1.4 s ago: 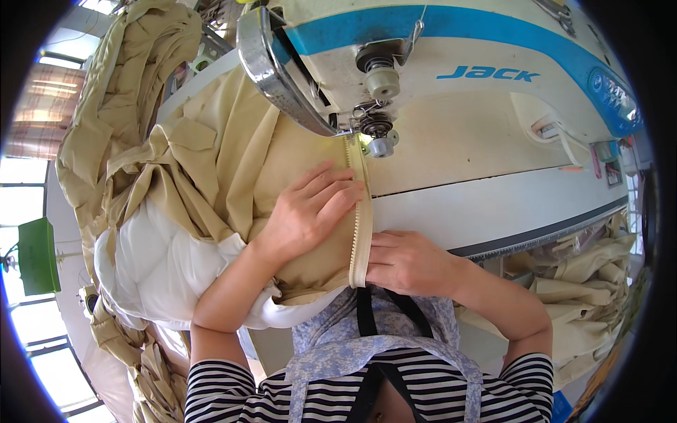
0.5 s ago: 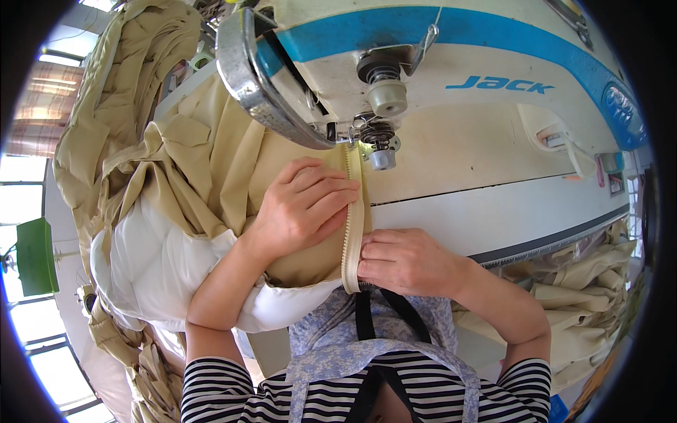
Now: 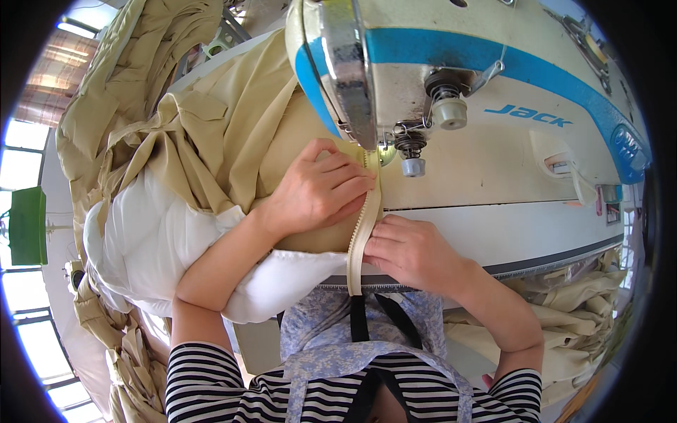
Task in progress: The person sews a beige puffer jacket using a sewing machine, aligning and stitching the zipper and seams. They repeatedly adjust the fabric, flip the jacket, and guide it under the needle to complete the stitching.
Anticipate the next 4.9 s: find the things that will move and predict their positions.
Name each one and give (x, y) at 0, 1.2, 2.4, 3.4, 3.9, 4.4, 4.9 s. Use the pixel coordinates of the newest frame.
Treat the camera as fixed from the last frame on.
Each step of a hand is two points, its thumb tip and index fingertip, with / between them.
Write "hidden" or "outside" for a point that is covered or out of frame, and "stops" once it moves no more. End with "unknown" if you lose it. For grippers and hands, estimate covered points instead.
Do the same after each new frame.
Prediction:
beige puffer jacket with white padding: (217, 185) (190, 220) (209, 216) (211, 220) (218, 211) (224, 205) (218, 195)
beige zipper tape: (364, 222) (376, 260) (376, 260) (339, 256) (352, 267) (369, 250) (372, 236)
left hand: (354, 194)/(361, 183) (124, 307)/(149, 289) (334, 247)/(357, 211) (339, 217)/(343, 193) (358, 221)/(369, 210) (375, 234)/(375, 221) (372, 216)/(373, 200)
right hand: (366, 260)/(362, 250) (277, 376)/(258, 365) (341, 300)/(339, 300) (370, 275)/(360, 265) (368, 308)/(362, 303) (371, 313)/(378, 310) (381, 295)/(382, 290)

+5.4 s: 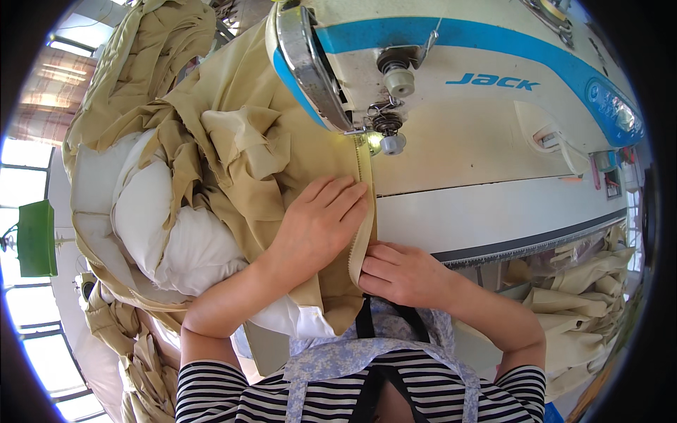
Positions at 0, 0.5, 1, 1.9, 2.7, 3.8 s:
beige puffer jacket with white padding: (227, 190) (228, 189) (226, 187) (221, 187) (231, 223) (226, 209)
beige zipper tape: (365, 217) (360, 221) (361, 218) (374, 184) (391, 222) (369, 238)
left hand: (349, 221)/(362, 202) (343, 212)/(356, 200) (348, 211)/(360, 196) (291, 216)/(262, 225) (328, 269)/(327, 257) (351, 229)/(373, 207)
right hand: (371, 281)/(364, 276) (371, 280)/(369, 271) (370, 274)/(365, 264) (335, 321)/(333, 257) (413, 280)/(414, 272) (389, 277)/(373, 264)

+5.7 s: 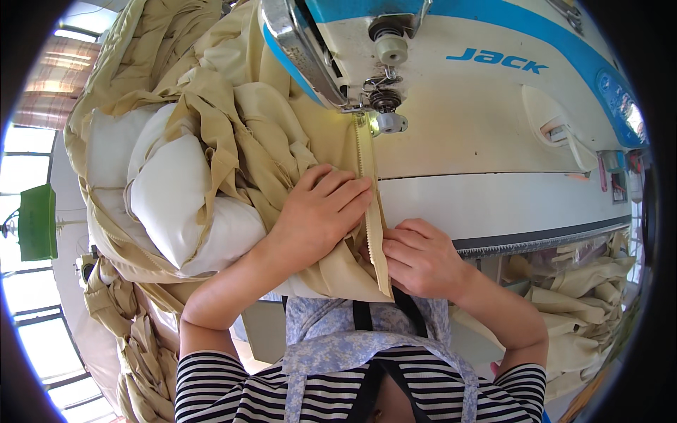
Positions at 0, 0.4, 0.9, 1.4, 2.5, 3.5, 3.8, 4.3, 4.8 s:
beige puffer jacket with white padding: (222, 169) (220, 157) (224, 155) (216, 144) (204, 162) (211, 156) (205, 166) (201, 164) (202, 171)
beige zipper tape: (372, 211) (378, 186) (365, 181) (379, 171) (372, 165) (367, 149) (370, 145) (375, 149) (376, 149)
left hand: (353, 216)/(367, 193) (354, 181)/(368, 160) (347, 182)/(359, 165) (353, 169)/(366, 153) (328, 191)/(348, 169) (352, 183)/(367, 169) (357, 182)/(369, 167) (355, 182)/(365, 159) (350, 201)/(360, 176)
right hand: (385, 265)/(374, 253) (386, 234)/(368, 217) (384, 245)/(374, 232) (379, 240)/(378, 220) (372, 257)/(363, 247) (388, 240)/(372, 219) (389, 240)/(376, 220) (391, 212)/(380, 192) (384, 183)/(382, 179)

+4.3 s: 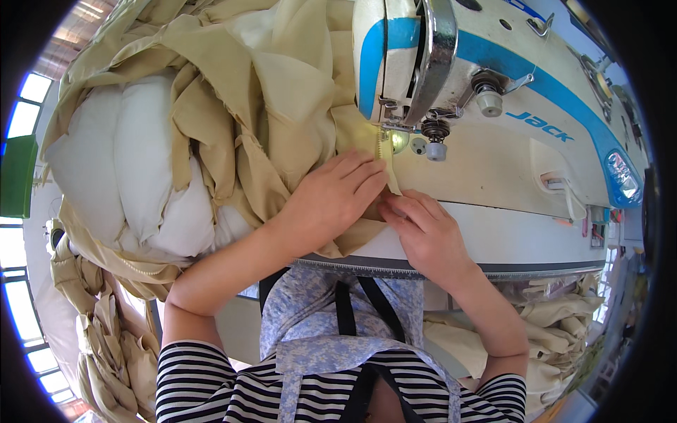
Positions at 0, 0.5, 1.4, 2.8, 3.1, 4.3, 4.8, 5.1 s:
beige puffer jacket with white padding: (212, 143) (210, 150) (209, 148) (213, 131) (219, 121) (215, 131) (168, 128) (152, 155)
beige zipper tape: (387, 164) (387, 164) (386, 160) (386, 151) (387, 144) hidden hidden hidden
left hand: (368, 192)/(383, 172) (359, 210)/(374, 188) (360, 207)/(379, 185) (358, 197)/(377, 178) (363, 176)/(376, 159) (372, 165)/(384, 148) (232, 188)/(242, 142) (146, 244)/(140, 226)
right hand: (395, 227)/(390, 207) (395, 199)/(395, 194) (393, 189)/(398, 183) (408, 189)/(396, 176) (406, 167)/(395, 157) (429, 156)/(410, 142) (405, 181)/(389, 150) (324, 133)/(293, 94)

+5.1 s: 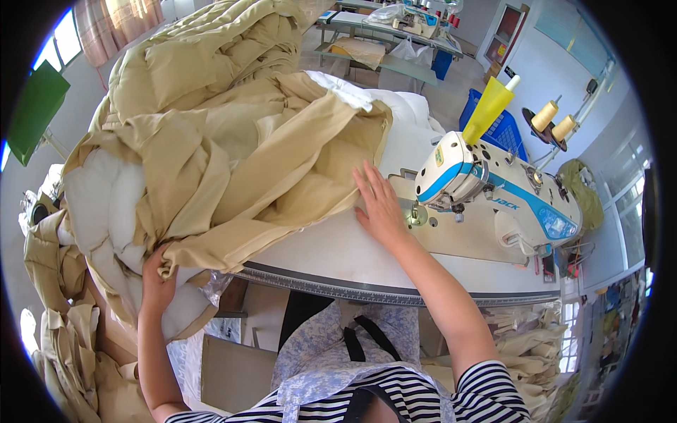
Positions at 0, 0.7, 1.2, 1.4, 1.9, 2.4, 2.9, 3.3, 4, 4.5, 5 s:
beige puffer jacket with white padding: (222, 180) (260, 219) (264, 221) (265, 229) (264, 243) (223, 255) (233, 254) (255, 257) (320, 256) (315, 265) (327, 269)
left hand: (171, 264)/(170, 244) (358, 144)/(337, 136) (333, 110)/(326, 98) (359, 165)/(363, 151) (348, 170)/(343, 163) outside (153, 9)/(163, 4) outside (385, 4)/(375, 0) (397, 176)/(393, 175) (390, 179)/(389, 173)
right hand: (366, 206)/(359, 174) (394, 324)/(396, 317) (381, 164)/(374, 166) (377, 173)/(371, 176) (368, 198)/(373, 188) (315, 279)/(312, 262) (367, 247)/(359, 220) (360, 293)/(365, 288) (393, 347)/(375, 356) (413, 273)/(421, 266) (394, 259)/(398, 260)

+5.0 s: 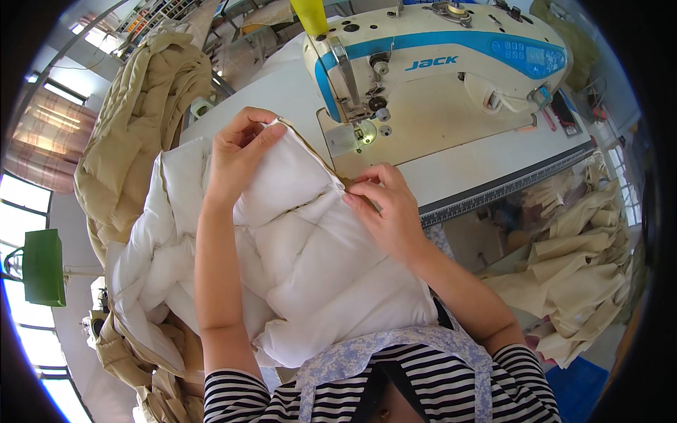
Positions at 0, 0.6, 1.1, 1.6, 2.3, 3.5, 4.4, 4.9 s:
beige puffer jacket with white padding: (270, 249) (272, 244) (269, 249) (266, 250) (259, 243) (263, 237) (257, 247) (218, 234)
left hand: (281, 127)/(277, 123) (297, 134)/(293, 130) (374, 178)/(367, 176) (369, 173)/(364, 174) (365, 181)/(369, 162) (363, 162)/(366, 147) (203, 339)/(210, 342) (91, 219)/(82, 204)
right hand: (345, 200)/(351, 197) (349, 210)/(355, 207) (386, 183)/(391, 176) (376, 168)/(382, 168) (373, 143)/(380, 147) (373, 133)/(386, 141) (417, 246)/(412, 240) (382, 284)/(376, 272)

